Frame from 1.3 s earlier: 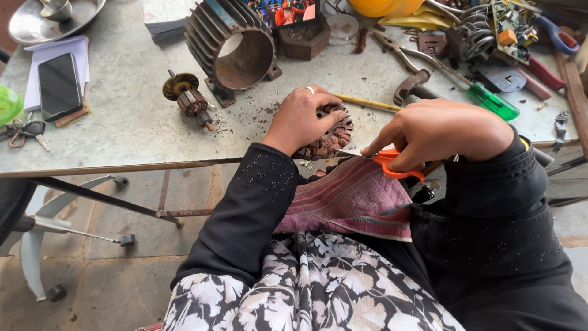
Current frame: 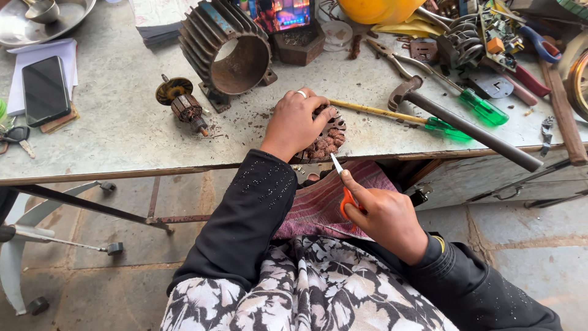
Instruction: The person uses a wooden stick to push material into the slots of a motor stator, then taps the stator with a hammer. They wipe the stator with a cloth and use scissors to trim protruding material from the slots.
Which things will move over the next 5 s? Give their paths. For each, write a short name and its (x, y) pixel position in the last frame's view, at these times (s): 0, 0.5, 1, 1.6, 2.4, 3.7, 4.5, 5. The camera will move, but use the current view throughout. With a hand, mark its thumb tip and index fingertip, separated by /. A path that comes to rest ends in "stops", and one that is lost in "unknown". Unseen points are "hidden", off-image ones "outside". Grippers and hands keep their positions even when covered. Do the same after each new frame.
orange-handled scissors: (347, 190) (339, 187) (355, 185) (356, 184) (359, 184) (346, 182) (351, 179) (357, 188)
left hand: (334, 111)/(324, 105) (332, 113)/(321, 107) (324, 104)/(318, 101) (323, 104)/(318, 100) (323, 103)/(318, 99) (327, 110)/(318, 107) (323, 106)/(317, 103) (324, 105)/(319, 103)
right hand: (346, 206)/(342, 172) (341, 198)/(341, 170) (359, 200)/(350, 167) (359, 201)/(353, 167) (363, 199)/(356, 166) (349, 197)/(346, 167) (353, 193)/(353, 168) (360, 207)/(354, 173)

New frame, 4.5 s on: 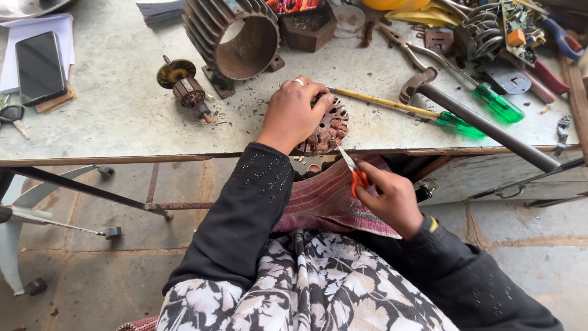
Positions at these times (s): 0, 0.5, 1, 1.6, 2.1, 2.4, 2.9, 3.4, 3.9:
orange-handled scissors: (356, 173) (361, 182) (357, 187) (350, 188) (339, 179) (325, 178) (333, 196) (335, 179) (337, 173)
right hand: (357, 187)/(358, 161) (363, 201)/(359, 166) (358, 205)/(356, 171) (350, 204)/(351, 167) (338, 195)/(342, 151) (319, 189)/(325, 171) (329, 217)/(338, 187) (330, 203)/(344, 169) (333, 196)/(347, 163)

